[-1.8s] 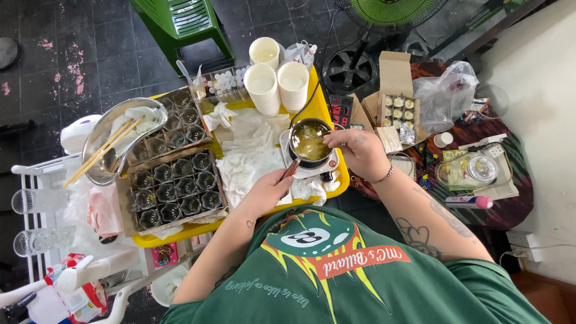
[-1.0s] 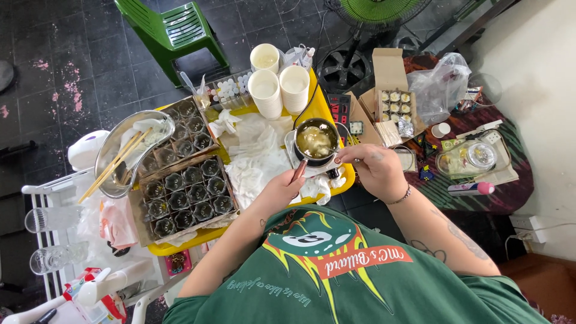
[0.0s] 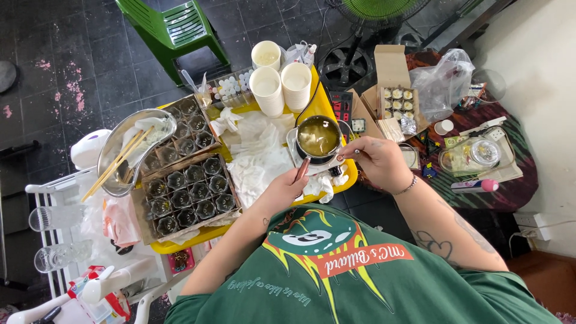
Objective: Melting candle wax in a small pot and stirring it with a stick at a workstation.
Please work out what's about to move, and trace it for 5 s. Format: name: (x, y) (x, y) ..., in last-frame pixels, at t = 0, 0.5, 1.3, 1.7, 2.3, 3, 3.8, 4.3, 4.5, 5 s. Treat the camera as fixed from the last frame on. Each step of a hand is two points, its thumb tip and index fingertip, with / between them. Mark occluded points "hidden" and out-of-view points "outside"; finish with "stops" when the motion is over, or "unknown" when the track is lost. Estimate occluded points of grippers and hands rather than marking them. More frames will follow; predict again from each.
thin metal stirring spoon: (335, 151) (321, 132) (322, 148) (317, 133) (329, 145) (327, 140) (323, 142) (328, 139) (330, 135) (325, 143)
right hand: (354, 153)/(347, 151) (331, 131)/(328, 128) (329, 151)/(327, 149) (324, 133)/(323, 130) (336, 146)/(335, 145) (337, 149)/(334, 144) (340, 149)/(325, 143) (338, 144)/(331, 139) (338, 138)/(335, 134) (334, 147)/(328, 143)

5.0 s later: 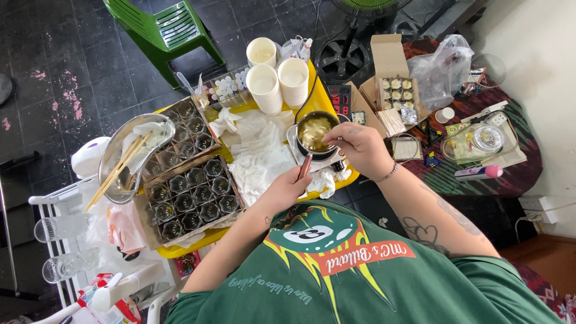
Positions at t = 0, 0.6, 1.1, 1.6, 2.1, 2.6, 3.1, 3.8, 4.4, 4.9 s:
thin metal stirring spoon: (324, 140) (324, 142) (327, 149) (334, 152) (330, 149) (334, 141) (327, 146) (332, 154) (334, 137) (337, 154)
right hand: (334, 143)/(328, 139) (345, 147)/(329, 144) (340, 161)/(329, 159) (353, 164)/(341, 162) (345, 161)/(334, 159) (350, 145)/(342, 143) (342, 160)/(330, 159) (354, 166)/(340, 165) (353, 143)/(339, 141) (362, 169)/(344, 168)

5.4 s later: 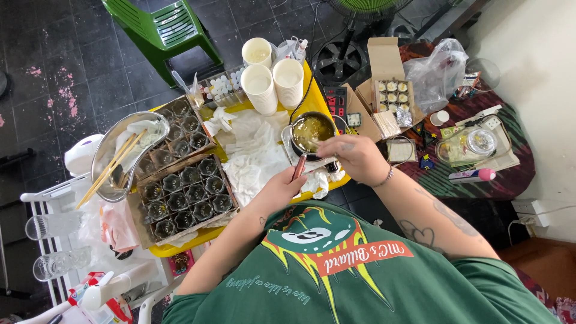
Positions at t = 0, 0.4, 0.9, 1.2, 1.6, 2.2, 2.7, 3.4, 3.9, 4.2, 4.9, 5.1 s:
thin metal stirring spoon: (318, 145) (325, 139) (327, 153) (321, 149) (317, 142) (328, 144) (320, 148) (319, 141) (317, 149) (310, 145) (322, 144) (315, 144)
right hand: (335, 154)/(323, 153) (338, 145)/(328, 141) (344, 166)/(332, 165) (339, 162)/(324, 161) (338, 150)/(322, 146) (344, 151)/(334, 149) (335, 159)/(324, 155) (341, 149)/(326, 146) (333, 161)/(319, 160) (329, 152)/(312, 151) (333, 149)/(326, 146) (332, 150)/(319, 149)

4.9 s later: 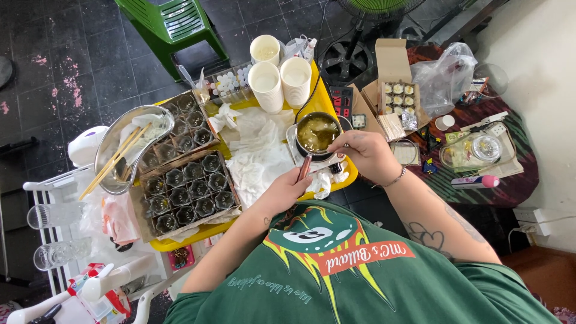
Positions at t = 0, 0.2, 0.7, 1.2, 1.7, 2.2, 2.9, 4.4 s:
thin metal stirring spoon: (328, 145) (322, 145) (328, 139) (341, 132) (336, 148) (352, 133) (337, 156) (357, 133)
right hand: (339, 151)/(333, 148) (338, 152)/(326, 150) (341, 145)/(333, 142) (361, 139)/(354, 136) (349, 153)/(343, 149) (378, 129)/(374, 129) (354, 175)/(339, 173) (381, 128)/(385, 130)

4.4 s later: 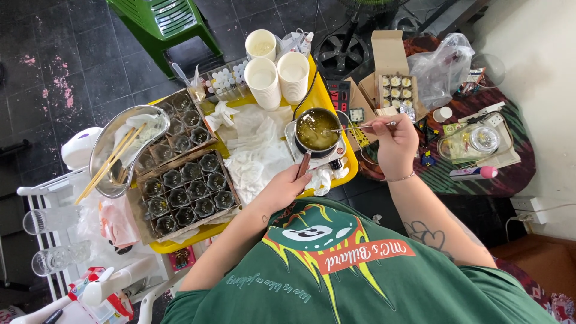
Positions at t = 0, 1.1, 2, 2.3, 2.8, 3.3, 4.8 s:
thin metal stirring spoon: (353, 128) (345, 123) (337, 145) (337, 145) (340, 142) (339, 143) (344, 140)
right hand: (377, 122)/(380, 124) (359, 124)/(364, 125) (353, 149)/(355, 148) (351, 148)/(354, 147) (355, 145)/(359, 146) (358, 149)/(358, 149) (362, 145)/(365, 144)

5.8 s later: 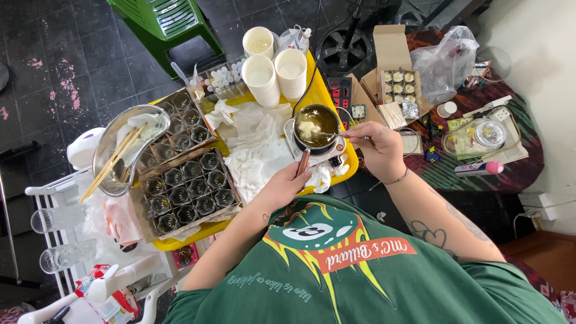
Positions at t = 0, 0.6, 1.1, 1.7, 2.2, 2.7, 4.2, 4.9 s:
thin metal stirring spoon: (336, 135) (342, 129) (332, 128) (344, 124) (344, 127) (325, 151) (343, 136) (341, 138)
right hand: (352, 138)/(354, 136) (358, 137)/(360, 135) (344, 136)/(345, 134) (362, 129)/(365, 128) (360, 124)/(361, 124) (336, 164)/(332, 160) (359, 145)/(355, 142) (362, 145)/(365, 145)

